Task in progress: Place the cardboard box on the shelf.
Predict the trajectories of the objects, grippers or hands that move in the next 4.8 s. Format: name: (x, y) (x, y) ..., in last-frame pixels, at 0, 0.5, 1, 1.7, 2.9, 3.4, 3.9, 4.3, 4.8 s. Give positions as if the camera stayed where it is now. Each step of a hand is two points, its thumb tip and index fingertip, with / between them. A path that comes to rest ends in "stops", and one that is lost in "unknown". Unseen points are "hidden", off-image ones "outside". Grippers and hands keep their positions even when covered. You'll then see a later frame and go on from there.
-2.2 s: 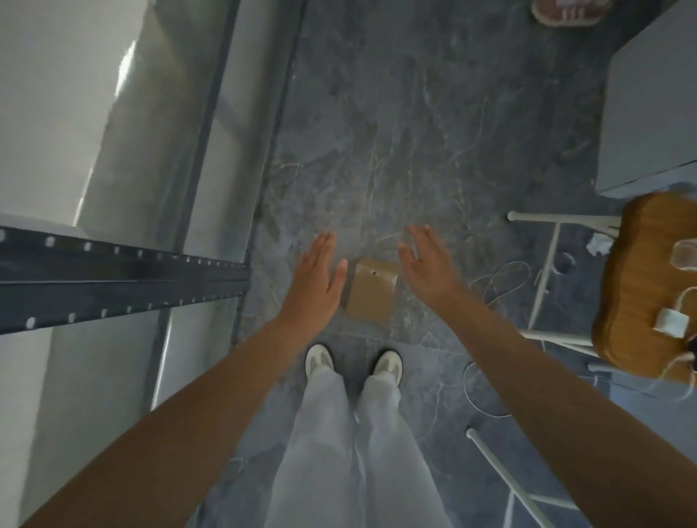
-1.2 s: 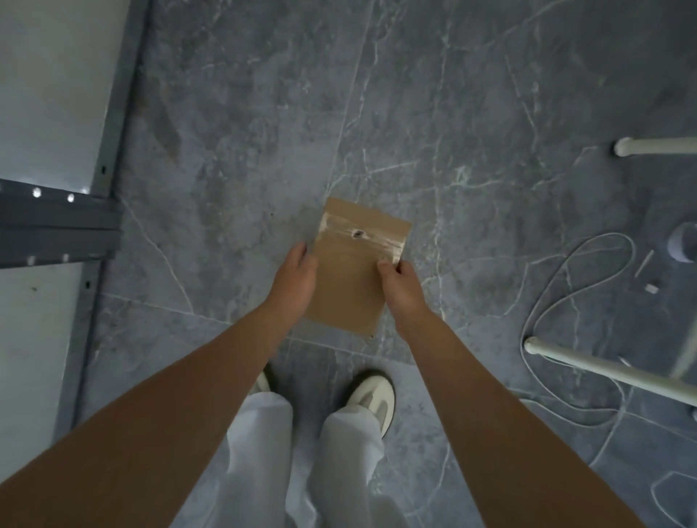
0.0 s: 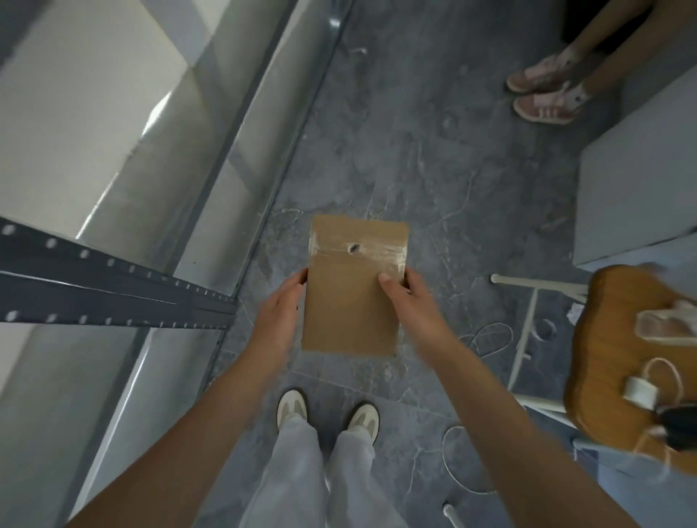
brown cardboard box with green note and shipping label: (354, 285) (336, 233) hidden hidden hidden hidden hidden hidden hidden
left hand: (299, 279)/(307, 263) (219, 251)/(235, 217) unknown
right hand: (384, 273)/(386, 265) (423, 185)/(406, 157) unknown

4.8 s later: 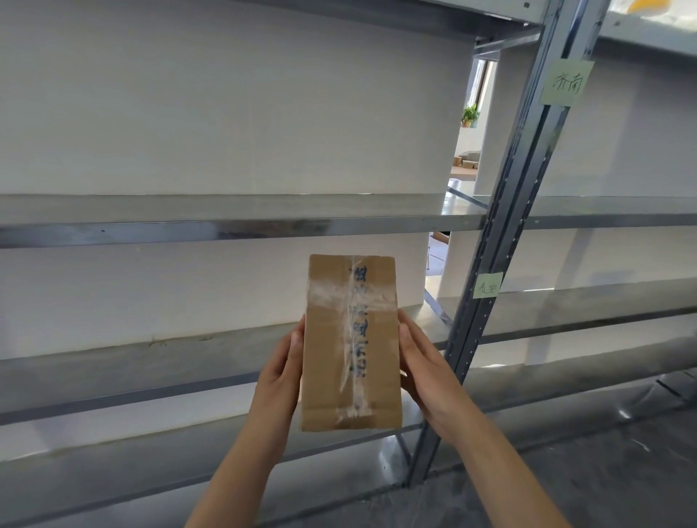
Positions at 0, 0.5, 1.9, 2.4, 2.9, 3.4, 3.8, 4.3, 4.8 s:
brown cardboard box with green note and shipping label: (352, 342) (344, 347) (347, 321) (336, 327) (347, 341) (349, 335) (355, 324) (350, 311) (350, 306)
left hand: (298, 331)/(316, 322) (299, 331)/(327, 327) (302, 332)/(306, 315) (289, 335)/(303, 332) (302, 332)/(299, 308) (306, 342)/(306, 309) (312, 346)/(306, 309) (301, 322)/(307, 298) (304, 324)/(313, 310)
right hand: (396, 326)/(393, 305) (390, 332)/(385, 302) (390, 314)/(370, 312) (381, 330)/(369, 314) (387, 325)/(372, 324) (403, 317)/(378, 317) (398, 316)/(384, 313) (400, 310)/(383, 299) (389, 320)/(380, 294)

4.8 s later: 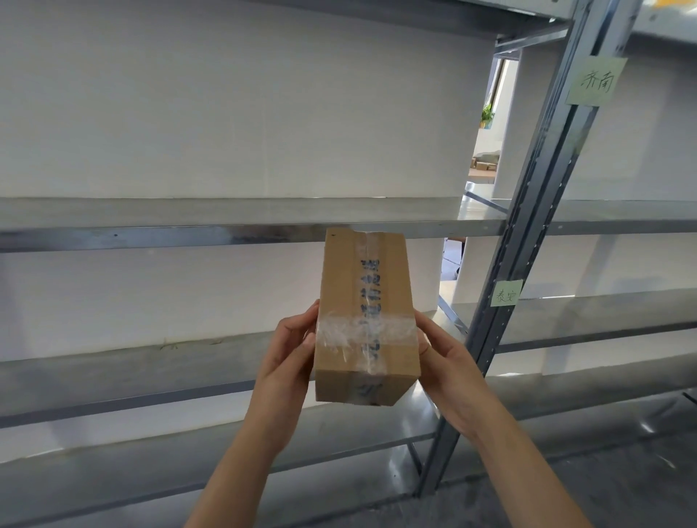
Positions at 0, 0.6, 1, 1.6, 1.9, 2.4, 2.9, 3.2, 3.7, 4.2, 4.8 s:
brown cardboard box with green note and shipping label: (366, 318) (367, 323) (357, 337) (352, 329) (354, 329) (344, 323) (343, 324) (356, 341) (366, 351) (375, 311) (387, 300)
left hand: (318, 336)/(327, 321) (317, 345)/(320, 314) (319, 344)/(323, 320) (299, 339)/(319, 323) (295, 336)/(304, 310) (277, 327)/(286, 304) (293, 341)/(292, 307) (300, 335)/(317, 316) (275, 299)/(306, 336) (307, 316)/(282, 295) (344, 370)/(308, 282)
right hand: (408, 334)/(396, 304) (410, 328)/(396, 308) (399, 355)/(398, 320) (394, 343)/(401, 301) (380, 344)/(398, 303) (408, 319)/(392, 312) (403, 326)/(391, 310) (405, 347)/(421, 299) (409, 371)/(433, 307) (414, 349)/(445, 299) (414, 347)/(451, 281)

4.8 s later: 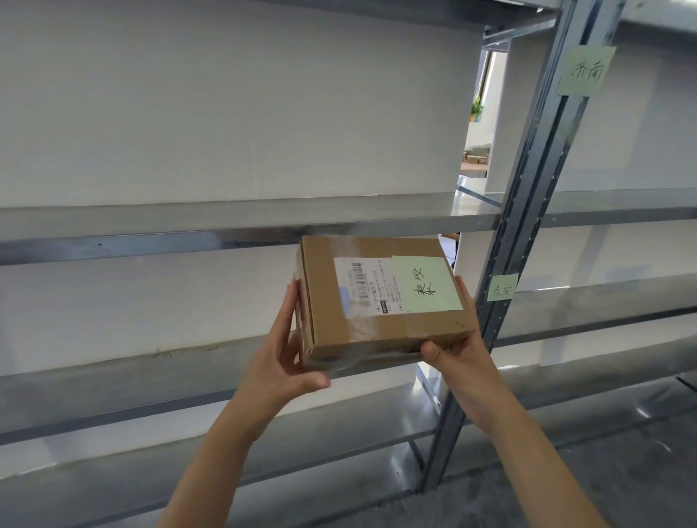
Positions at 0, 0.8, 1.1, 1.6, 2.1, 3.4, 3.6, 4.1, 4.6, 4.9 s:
brown cardboard box with green note and shipping label: (383, 302) (335, 323) (346, 305) (345, 297) (330, 277) outside hidden hidden hidden hidden
left hand: (341, 377)/(301, 286) (252, 318)/(248, 307) (272, 303)/(273, 267) (269, 299)/(277, 267) (264, 281)/(277, 258) unknown
right hand: (413, 349)/(447, 280) (389, 357)/(412, 307) (384, 378)/(402, 316) (416, 307)/(392, 295) (395, 278)/(372, 253) outside unknown

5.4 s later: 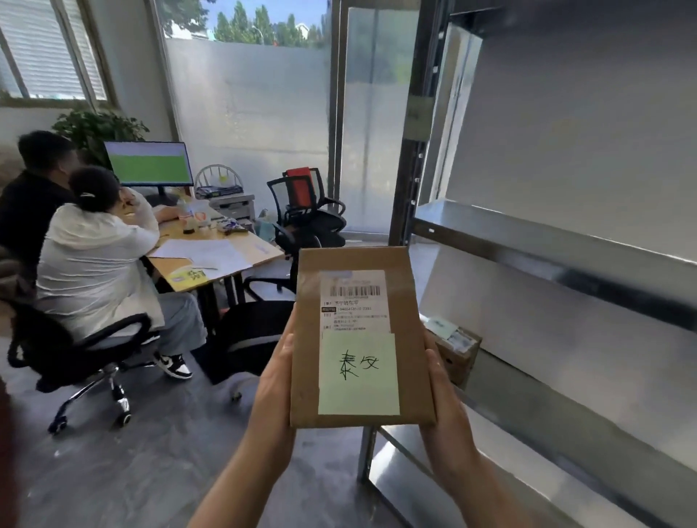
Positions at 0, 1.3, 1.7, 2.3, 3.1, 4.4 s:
brown cardboard box with green note and shipping label: (360, 339) hidden hidden (376, 241) (447, 173) (491, 204)

